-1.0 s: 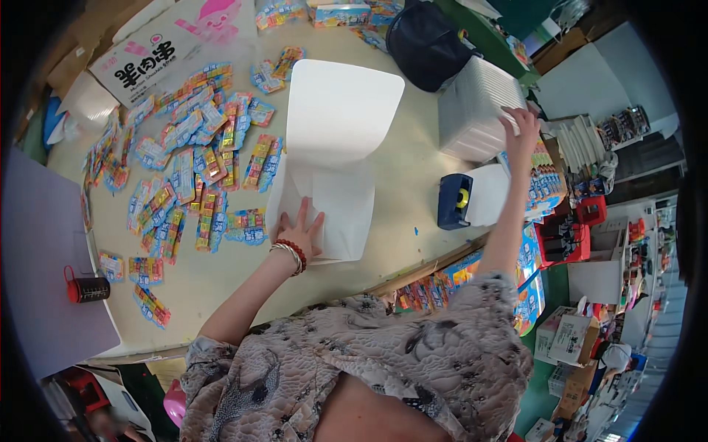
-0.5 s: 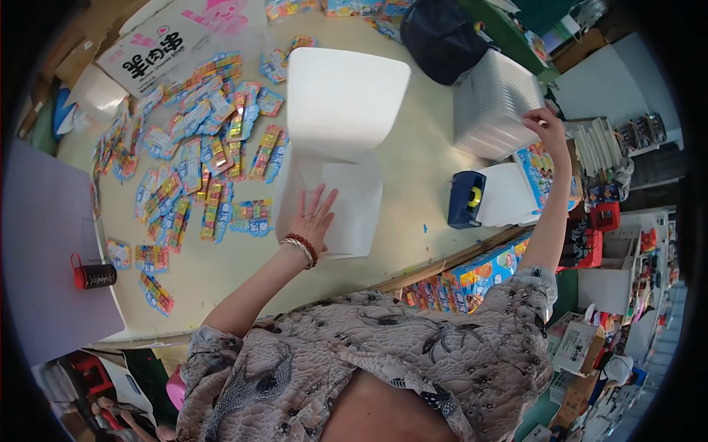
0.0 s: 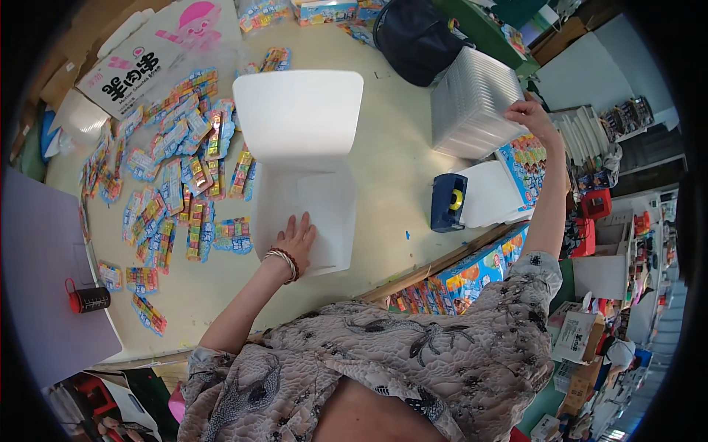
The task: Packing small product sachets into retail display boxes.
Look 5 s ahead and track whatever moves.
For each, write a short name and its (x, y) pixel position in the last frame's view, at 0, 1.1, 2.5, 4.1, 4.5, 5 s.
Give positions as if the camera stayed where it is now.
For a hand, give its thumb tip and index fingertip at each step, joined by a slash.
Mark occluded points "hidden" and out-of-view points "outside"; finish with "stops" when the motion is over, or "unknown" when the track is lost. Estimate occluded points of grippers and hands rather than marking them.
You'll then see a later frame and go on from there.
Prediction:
white display box with open lid: (302, 182) (309, 176) (379, 183) (260, 118) stops
clear plastic tray: (493, 86) (578, 48) (376, 218) hidden hidden hidden
bunch of colorful candy sachets: (104, 171) (104, 171) (104, 171) (90, 175) (94, 178) (127, 197)
clear plastic bag with candy sachets: (190, 88) (190, 88) (190, 88) (208, 96) stops
left hand: (304, 264)/(309, 228) (312, 250)/(316, 223) (350, 283)/(373, 270) (100, 164)/(88, 164) (107, 149)/(97, 153) (140, 182)/(135, 176)

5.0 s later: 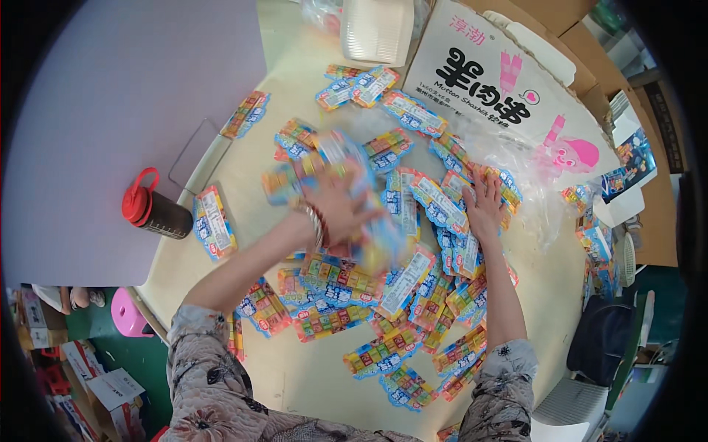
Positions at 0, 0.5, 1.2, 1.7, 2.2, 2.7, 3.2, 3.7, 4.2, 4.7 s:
white display box with open lid: (376, 30) (376, 30) (376, 30) (376, 30) (376, 30) (387, 18) (378, 41) (295, 117) (361, 324) (316, 373)
colorful candy sachet: (246, 114) (263, 116) (298, 173) (298, 173) (298, 173) (298, 173) (298, 173) hidden hidden hidden
small bunch of blue candy sachets: (356, 86) (356, 86) (356, 86) (350, 163) (328, 199) (328, 199) (328, 199) (328, 199) hidden hidden
clear plastic bag with candy sachets: (481, 186) (478, 192) (484, 188) (479, 204) (483, 210) (478, 204) (478, 201) (474, 210) (479, 247) (488, 254)
left hand: (371, 206)/(365, 179) (305, 116)/(284, 103) (362, 104)/(363, 82) (364, 178)/(355, 148) (376, 96)/(378, 63) (346, 81)/(352, 70) (334, 87)/(333, 74) (279, 168)/(289, 159) (275, 301)/(292, 294) (256, 341)/(268, 339)
right hand: (462, 189)/(474, 170) (464, 191)/(475, 173) (465, 193)/(476, 174) (454, 224)/(463, 200) (468, 226)/(472, 209) (462, 227)/(467, 210) (463, 223)/(466, 206) (461, 222)/(466, 206) (451, 258)/(461, 236) (423, 346)/(442, 326)

